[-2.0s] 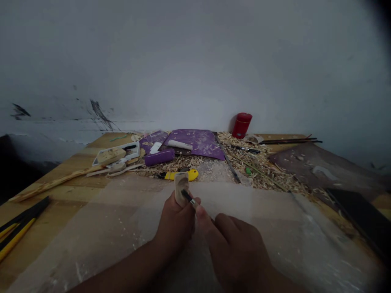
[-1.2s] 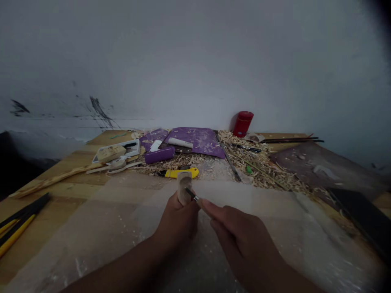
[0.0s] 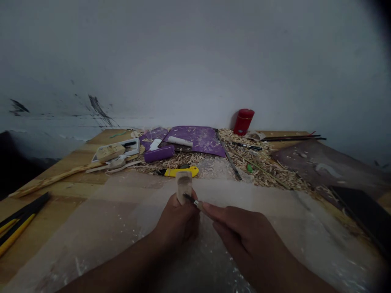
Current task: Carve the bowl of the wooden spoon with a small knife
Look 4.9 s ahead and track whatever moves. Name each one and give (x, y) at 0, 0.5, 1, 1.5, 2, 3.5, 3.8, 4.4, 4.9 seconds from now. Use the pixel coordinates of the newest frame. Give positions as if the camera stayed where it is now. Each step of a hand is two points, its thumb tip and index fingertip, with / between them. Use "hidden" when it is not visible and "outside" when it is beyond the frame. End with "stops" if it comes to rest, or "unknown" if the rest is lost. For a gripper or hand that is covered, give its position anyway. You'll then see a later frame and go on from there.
wooden spoon: (183, 188) (185, 191) (186, 192) (194, 197) (185, 192) (184, 193) (182, 191) (179, 188) (188, 192)
small carving knife: (197, 203) (195, 204) (192, 196) (203, 209) (192, 207) (194, 207) (191, 205) (199, 203) (201, 207)
left hand: (204, 201)/(195, 204) (203, 207)/(197, 208) (208, 199)/(200, 211) (208, 220)/(203, 208) (205, 207)/(196, 210) (204, 206)/(195, 211) (203, 202)/(195, 208) (198, 199)/(191, 202) (203, 203)/(196, 204)
right hand: (218, 225)/(199, 206) (221, 230)/(204, 208) (210, 222)/(197, 202) (231, 229)/(208, 212) (216, 238)/(200, 212) (221, 234)/(201, 210) (211, 231)/(196, 207) (222, 226)/(203, 206) (226, 236)/(205, 210)

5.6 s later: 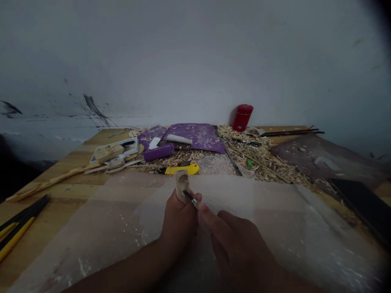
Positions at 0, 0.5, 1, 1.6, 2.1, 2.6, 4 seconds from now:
wooden spoon: (182, 186) (183, 186) (172, 169) (184, 166) (184, 195) (195, 181) (178, 183)
small carving knife: (194, 201) (193, 198) (239, 164) (230, 172) (231, 171) (221, 184) (206, 198)
left hand: (201, 193)/(194, 200) (201, 192)/(195, 197) (186, 176)/(181, 180) (191, 176)/(188, 177) (194, 190)/(188, 191) (207, 193)/(204, 191) (193, 187)/(188, 201)
right hand: (215, 230)/(201, 206) (212, 225)/(197, 200) (235, 172)/(232, 167) (222, 184)/(218, 180) (226, 178)/(221, 173) (219, 195)/(214, 184) (221, 213)/(207, 193)

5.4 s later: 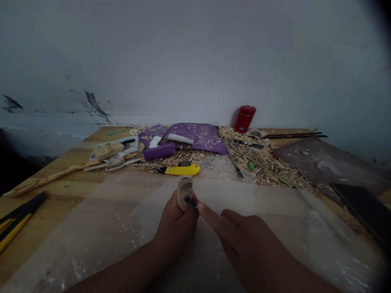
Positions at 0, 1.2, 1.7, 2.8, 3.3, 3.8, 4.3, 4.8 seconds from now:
right hand: (223, 233)/(198, 205) (211, 228)/(194, 203) (224, 237)/(199, 208) (216, 234)/(198, 209) (212, 225)/(194, 205) (223, 233)/(201, 210) (214, 231)/(197, 206) (216, 232)/(198, 206)

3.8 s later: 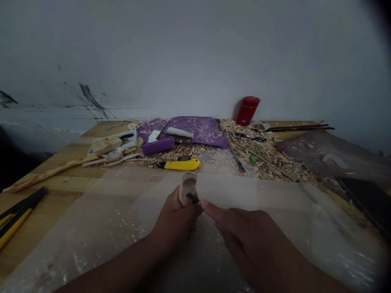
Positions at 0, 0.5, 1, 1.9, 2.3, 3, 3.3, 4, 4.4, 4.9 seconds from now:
left hand: (204, 205)/(197, 201) (203, 202)/(197, 200) (204, 202)/(195, 199) (209, 201)/(198, 206) (209, 214)/(200, 206) (205, 202)/(193, 204) (211, 204)/(198, 206) (207, 205)/(197, 206) (205, 203)/(193, 204) (204, 202)/(192, 205)
right hand: (224, 229)/(200, 206) (215, 227)/(196, 202) (217, 228)/(197, 202) (213, 226)/(194, 200) (226, 228)/(200, 217) (209, 229)/(190, 204) (212, 222)/(195, 201) (215, 229)/(194, 209) (210, 223)/(191, 204) (209, 226)/(190, 207)

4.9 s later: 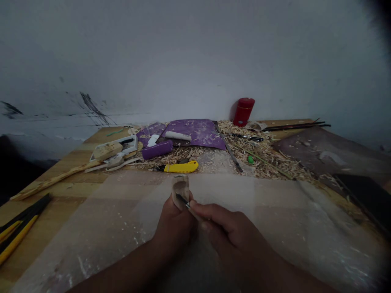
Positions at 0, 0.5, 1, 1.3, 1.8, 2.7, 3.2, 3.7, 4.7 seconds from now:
small carving knife: (191, 208) (196, 204) (191, 208) (189, 205) (190, 198) (189, 205) (186, 199) (194, 209) (187, 206)
left hand: (201, 203)/(190, 206) (205, 204)/(195, 208) (205, 208)/(192, 209) (204, 206)/(194, 206) (206, 203)/(198, 209) (201, 205)/(192, 206) (201, 204)/(193, 204) (205, 212)/(194, 206) (204, 205)/(191, 206)
right hand: (206, 225)/(187, 208) (208, 217)/(191, 198) (209, 228)/(187, 209) (208, 229)/(190, 204) (207, 222)/(190, 198) (206, 229)/(188, 205) (203, 227)/(188, 199) (212, 228)/(193, 206) (206, 228)/(186, 205)

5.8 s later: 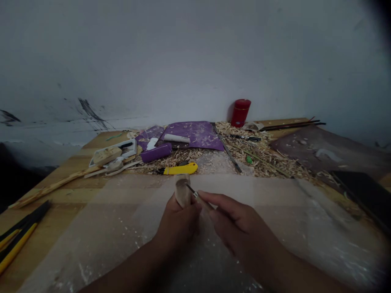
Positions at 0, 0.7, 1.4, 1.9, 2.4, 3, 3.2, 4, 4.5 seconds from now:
wooden spoon: (183, 192) (183, 190) (180, 190) (179, 189) (179, 187) (182, 186) (170, 175) (165, 179) (162, 181)
small carving knife: (200, 198) (193, 203) (186, 198) (185, 196) (185, 194) (193, 196) (216, 182) (225, 174) hidden
left hand: (204, 201)/(195, 204) (196, 200)/(192, 202) (193, 197)/(188, 200) (192, 196)/(187, 197) (194, 194)/(189, 196) (198, 193)/(192, 197) (185, 183)/(180, 181) unknown
right hand: (212, 213)/(197, 193) (221, 229)/(196, 203) (210, 230)/(190, 203) (205, 225)/(188, 200) (204, 226)/(189, 198) (210, 214)/(197, 190) (217, 193)/(212, 177) (219, 179)/(215, 176) (187, 242)/(184, 240)

